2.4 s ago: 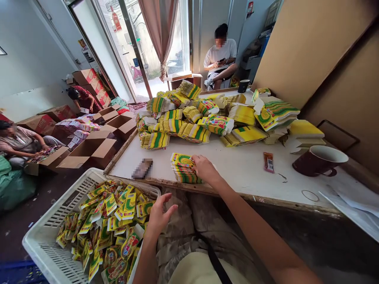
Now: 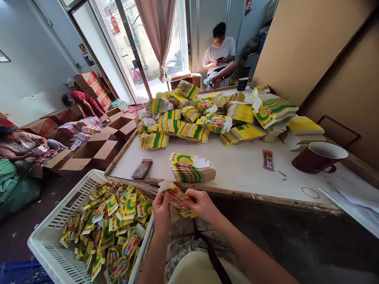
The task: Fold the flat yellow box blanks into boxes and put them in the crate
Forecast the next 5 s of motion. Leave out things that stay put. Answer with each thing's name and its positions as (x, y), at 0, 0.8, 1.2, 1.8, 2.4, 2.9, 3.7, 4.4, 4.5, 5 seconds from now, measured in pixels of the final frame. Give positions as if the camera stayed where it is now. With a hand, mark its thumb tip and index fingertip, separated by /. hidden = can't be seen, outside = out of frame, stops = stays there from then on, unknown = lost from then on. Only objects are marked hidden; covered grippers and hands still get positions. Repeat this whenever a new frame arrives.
yellow box blank: (178, 199) (182, 201) (191, 208) (191, 198) (188, 203) (159, 197) (119, 205) stops
yellow box blank: (185, 159) (185, 159) (185, 159) (185, 159) (185, 159) (185, 159) (181, 160) (159, 190) (165, 188) (170, 199)
left hand: (169, 193)/(172, 192) (190, 213)/(182, 193) (193, 219)/(188, 194) (189, 208)/(184, 194) (192, 212)/(187, 196) (164, 204)/(157, 192) (166, 198)/(163, 192) (150, 187)/(165, 181) (156, 189)/(168, 181) (149, 191)/(162, 180)
right hand: (179, 203)/(188, 205) (192, 196)/(194, 174) (189, 200)/(181, 194) (190, 195)/(184, 182) (194, 210)/(188, 205) (182, 185)/(180, 169) (189, 167)/(187, 163) (167, 211)/(167, 194) (169, 205)/(170, 190) (183, 197)/(181, 198)

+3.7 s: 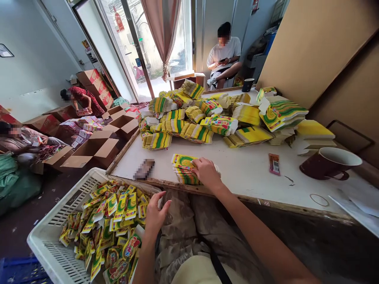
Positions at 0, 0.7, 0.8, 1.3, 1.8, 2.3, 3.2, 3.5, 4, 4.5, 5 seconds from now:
yellow box blank: (186, 162) (163, 192) (170, 190) (175, 202) (190, 203) (189, 207) (186, 199) (142, 193) (129, 204) stops
yellow box blank: hidden (189, 161) (189, 161) (189, 161) (189, 161) (189, 161) (189, 161) (189, 161) (186, 163) (177, 171) (168, 191)
left hand: (169, 200)/(166, 193) (154, 188)/(169, 183) (160, 191)/(172, 182) (154, 193)/(166, 182) (196, 216)/(186, 194) (193, 216)/(187, 198) (189, 209)/(183, 192) (150, 197)/(137, 189) (157, 197)/(152, 191) (178, 197)/(174, 183) (156, 191)/(165, 185)
right hand: (194, 168)/(192, 165) (171, 214)/(171, 196) (173, 208)/(174, 192) (188, 200)/(185, 201) (190, 194)/(193, 174) (185, 205)/(180, 187) (189, 206)/(184, 199) (190, 169)/(189, 158) (192, 170)/(191, 167) (186, 182)/(184, 170) (172, 208)/(174, 194)

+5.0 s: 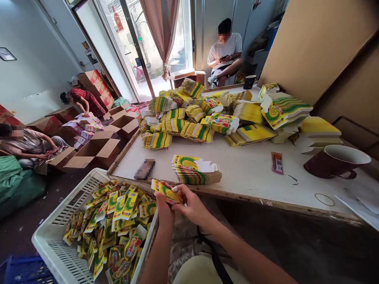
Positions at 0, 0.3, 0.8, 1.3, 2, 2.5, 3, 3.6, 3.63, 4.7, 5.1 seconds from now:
yellow box blank: (167, 192) (174, 199) (181, 199) (179, 196) (185, 210) (191, 210) (187, 205) (182, 203) (183, 203) hidden hidden
left hand: (156, 192)/(165, 186) (166, 192)/(165, 191) (168, 199)/(176, 193) (171, 194)/(175, 191) (193, 230)/(188, 198) (196, 220)/(185, 192) (191, 212)/(180, 192) (189, 211)/(183, 194) (190, 211)/(184, 194) (145, 200)/(128, 191) (167, 200)/(163, 190)
right hand: (172, 209)/(173, 195) (177, 201)/(179, 199) (183, 196)/(186, 195) (180, 199)/(184, 199) (188, 209)/(181, 212) (187, 201)/(178, 191) (190, 202)/(179, 190) (186, 206)/(184, 204) (187, 206)/(184, 205) (197, 165)/(196, 158) (194, 170)/(194, 167)

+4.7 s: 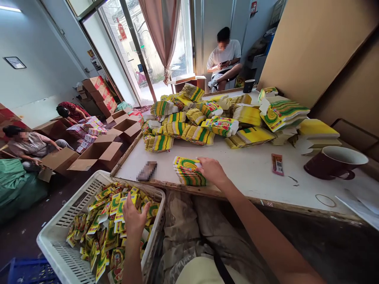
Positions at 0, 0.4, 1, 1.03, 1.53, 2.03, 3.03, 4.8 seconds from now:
yellow box blank: (188, 163) (187, 163) (165, 190) (165, 190) (176, 193) (183, 204) (180, 201) hidden
yellow box blank: hidden hidden (190, 164) (190, 164) (190, 164) (190, 164) (190, 164) (163, 194)
left hand: (147, 200)/(131, 191) (168, 200)/(165, 190) (160, 188)/(171, 180) (159, 187)/(171, 182) (167, 192)/(171, 190) unknown
right hand: (198, 166)/(197, 159) (195, 170)/(195, 168) (179, 201)/(179, 192) (179, 204)/(179, 194) (183, 199)/(184, 199) (186, 201)/(181, 194) (186, 204)/(176, 192) (175, 207)/(176, 194)

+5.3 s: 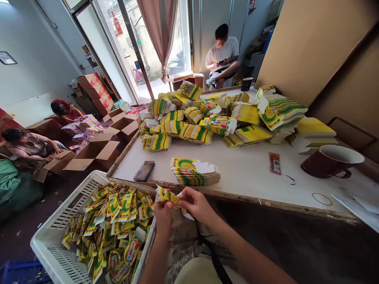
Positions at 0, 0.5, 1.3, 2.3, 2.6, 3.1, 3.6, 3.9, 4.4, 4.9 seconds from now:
yellow box blank: (172, 200) (174, 202) (178, 200) (180, 209) (185, 208) (182, 203) (148, 215) (126, 222) stops
yellow box blank: (187, 164) (187, 164) (187, 164) (187, 164) (187, 164) (187, 164) (187, 164) (183, 167) (160, 191) (166, 197)
left hand: (170, 200)/(169, 195) (160, 196)/(167, 200) (191, 212)/(177, 194) (190, 213)/(179, 198) (191, 218)/(185, 200) (188, 213)/(180, 190) (146, 203)/(137, 196) (167, 199)/(163, 191) (155, 186)/(167, 182) (168, 192)/(166, 192)
right hand: (177, 203)/(182, 202) (174, 206)/(182, 207) (184, 196)/(185, 173) (182, 213)/(171, 201) (188, 220)/(182, 218) (184, 213)/(174, 196) (197, 166)/(194, 166) (192, 173)/(190, 169) (171, 211)/(172, 197) (174, 207)/(176, 202)

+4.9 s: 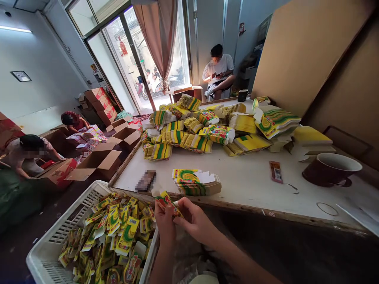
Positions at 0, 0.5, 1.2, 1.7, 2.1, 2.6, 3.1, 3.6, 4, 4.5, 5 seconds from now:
yellow box blank: (168, 205) (174, 209) (181, 210) (184, 216) (183, 212) (184, 211) (185, 214) (149, 207) (148, 212) (148, 219) (148, 219)
yellow box blank: (189, 176) (189, 176) (189, 176) (189, 176) (189, 176) (189, 176) (189, 176) (189, 176) (185, 174) (164, 200) (169, 196)
left hand: (170, 202)/(168, 202) (164, 207)/(174, 216) (192, 225)/(187, 206) (194, 227)/(188, 210) (187, 224)/(181, 206) (188, 222)/(186, 204) (187, 226)/(186, 205) (155, 213)/(145, 201) (162, 214)/(158, 205) (171, 204)/(176, 194) (167, 200)/(171, 196)
right hand: (175, 217)/(178, 212) (176, 209)/(182, 212) (188, 209)/(188, 186) (181, 216)/(176, 199) (187, 220)/(176, 206) (189, 215)/(182, 212) (190, 224)/(181, 207) (193, 179)/(191, 167) (194, 181)/(190, 176) (179, 205)/(179, 194) (177, 209)/(182, 203)

